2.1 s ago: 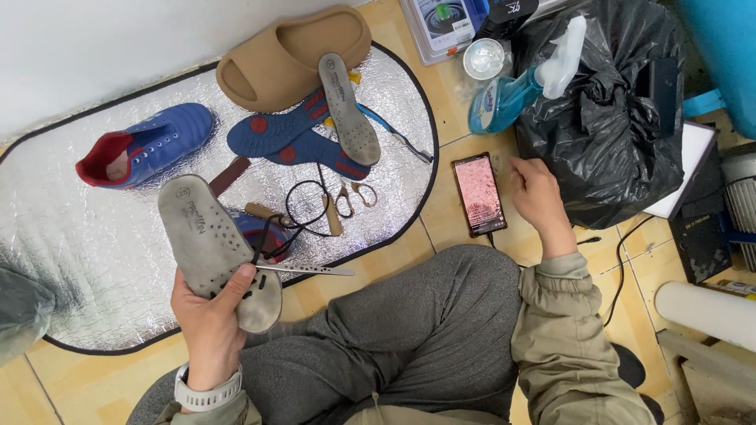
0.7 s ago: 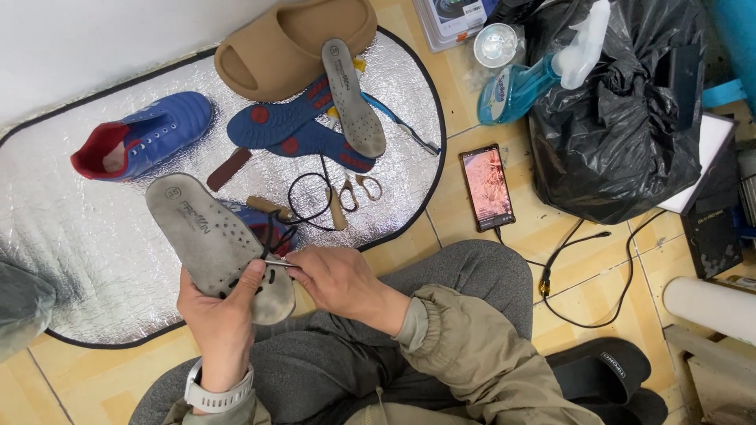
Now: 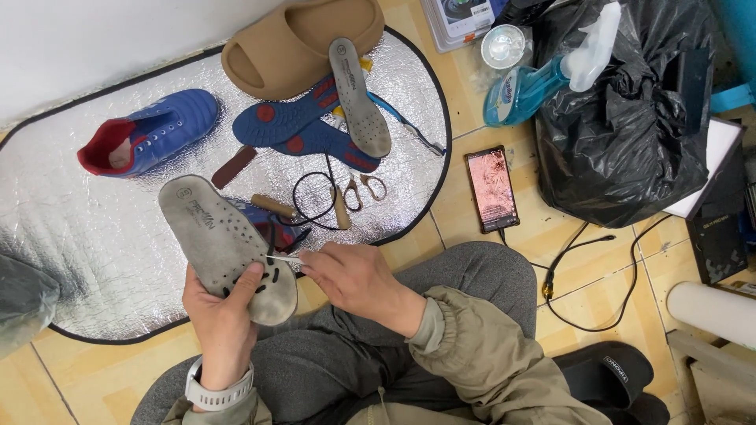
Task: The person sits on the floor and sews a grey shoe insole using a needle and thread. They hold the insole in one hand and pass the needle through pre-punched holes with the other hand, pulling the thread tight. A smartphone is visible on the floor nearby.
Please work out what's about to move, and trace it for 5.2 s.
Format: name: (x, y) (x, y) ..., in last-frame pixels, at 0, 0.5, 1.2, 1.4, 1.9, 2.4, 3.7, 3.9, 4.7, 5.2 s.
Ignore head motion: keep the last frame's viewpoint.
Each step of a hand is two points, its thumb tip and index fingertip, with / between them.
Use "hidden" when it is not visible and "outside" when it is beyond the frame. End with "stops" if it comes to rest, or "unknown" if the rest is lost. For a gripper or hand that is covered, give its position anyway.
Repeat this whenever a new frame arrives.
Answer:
grey insole with black stitches: (222, 248) (225, 247) (223, 260) (226, 263) (222, 260) (210, 252) (212, 253) (215, 251) (209, 259) (217, 263)
metal tweezers: (292, 260) (297, 261) (295, 264) (283, 270) (275, 273) (270, 266) (271, 265) (276, 264) (268, 268) (267, 270)
black lace thread: (276, 234) (281, 233) (265, 244) (252, 249) (257, 243) (272, 235) (274, 235) (278, 235) (253, 245) (245, 245)
left hand: (256, 270)/(227, 245) (258, 270)/(227, 243) (239, 271)/(216, 246) (234, 273)/(218, 249) (240, 272)/(220, 249) (243, 277)/(216, 254) (246, 276)/(215, 253) (250, 279)/(218, 251) (233, 273)/(211, 246) (233, 269)/(215, 248)
right hand: (307, 268)/(303, 255) (306, 271)/(302, 262) (302, 268)/(294, 260) (288, 273)/(281, 262) (280, 275)/(277, 262) (293, 267)/(284, 254) (296, 267)/(282, 252) (294, 272)/(284, 260) (284, 264)/(270, 261) (288, 267)/(268, 265)

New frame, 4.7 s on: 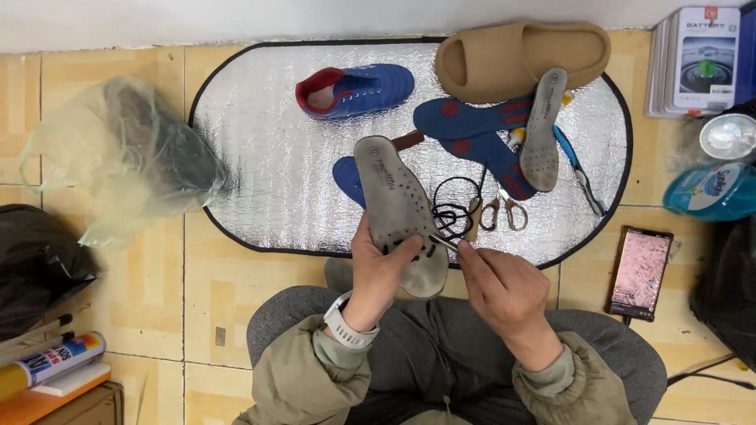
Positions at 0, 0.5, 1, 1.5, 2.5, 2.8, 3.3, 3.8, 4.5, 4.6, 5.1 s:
black lace thread: (448, 220) (440, 217) (442, 218) (444, 217) (443, 218) (454, 218) (467, 223) (473, 222) (456, 224) stops
right hand: (464, 248)/(459, 241) (466, 252)/(454, 243) (460, 257)/(448, 244) (465, 252)/(449, 242) (464, 261)/(457, 247) (465, 261)/(447, 257) (470, 260)/(456, 257) (477, 261)/(475, 238) (465, 266)/(447, 249) stops

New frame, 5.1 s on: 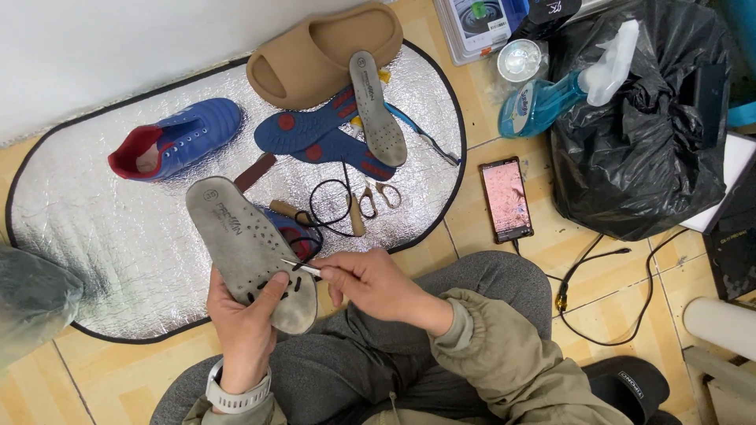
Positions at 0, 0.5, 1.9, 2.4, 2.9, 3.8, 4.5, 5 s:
black lace thread: (306, 240) (295, 239) (283, 237) (288, 239) (298, 236) (291, 241) (291, 246) (291, 249)
left hand: (279, 281)/(249, 249) (290, 273)/(255, 248) (262, 276)/(239, 252) (273, 274)/(247, 253) (277, 279)/(244, 244) (273, 277)/(244, 247) (268, 272)/(247, 246) (266, 270)/(247, 247)
right hand: (328, 277)/(309, 272) (323, 276)/(306, 263) (328, 280)/(319, 263) (325, 274)/(316, 270) (334, 280)/(324, 269) (328, 274)/(314, 264) stops

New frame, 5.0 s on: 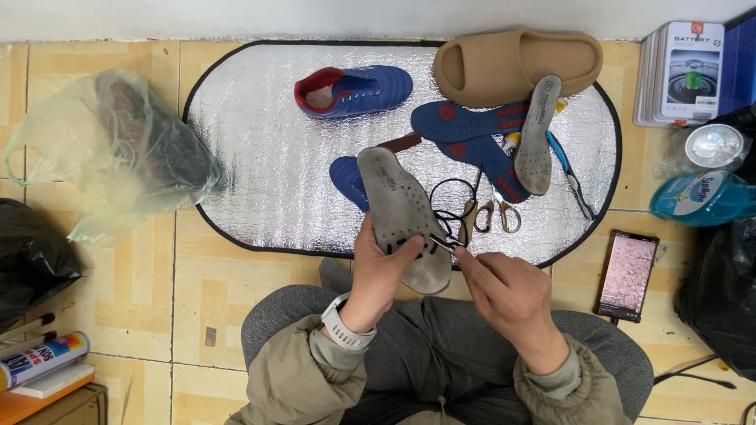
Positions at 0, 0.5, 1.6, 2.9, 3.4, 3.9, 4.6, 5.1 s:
black lace thread: (449, 227) (450, 220) (442, 211) (443, 212) (444, 213) (448, 213) (442, 211) (442, 209)

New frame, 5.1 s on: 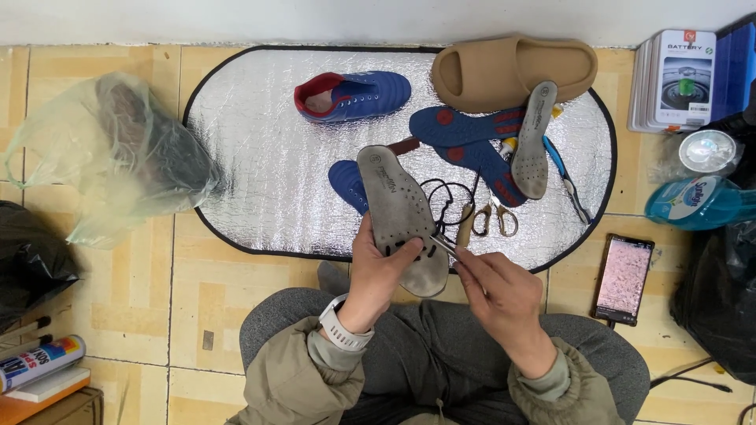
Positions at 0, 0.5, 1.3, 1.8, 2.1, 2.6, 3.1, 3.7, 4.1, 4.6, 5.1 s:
metal tweezers: (451, 251) (458, 254) (448, 249) (448, 250) (455, 254) (456, 254) (457, 255) (454, 252) (456, 258) (462, 264) (475, 231)
right hand: (463, 266)/(460, 249) (461, 264)/(460, 249) (459, 257)/(451, 244) (459, 262)/(455, 242) (460, 268)/(457, 249) (461, 272)/(460, 249) (464, 270)/(456, 251) (457, 270)/(459, 250) (469, 263)/(451, 258) (472, 261)/(455, 258) (481, 251)/(482, 232)

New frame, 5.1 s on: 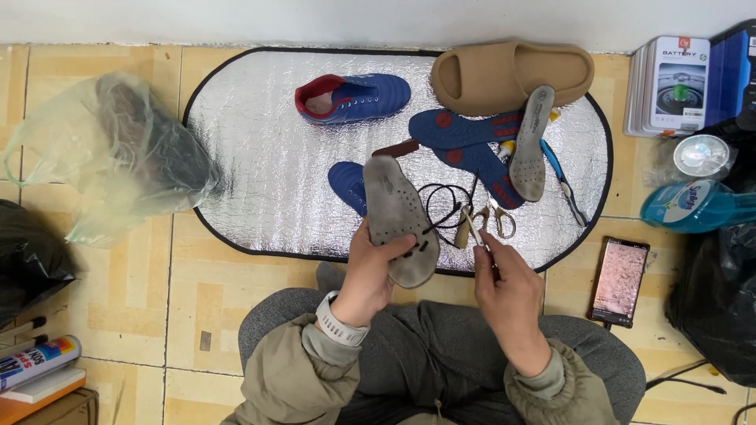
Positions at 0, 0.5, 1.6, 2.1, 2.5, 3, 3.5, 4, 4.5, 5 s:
metal tweezers: (476, 233) (472, 249) (448, 251) (456, 253) (453, 257) (453, 257) (452, 255) stops
right hand: (482, 252)/(483, 233) (481, 257)/(475, 247) (460, 265)/(458, 250) (461, 270)/(459, 251) (465, 269)/(449, 260) (463, 270)/(453, 257) (460, 269)/(457, 251) stops

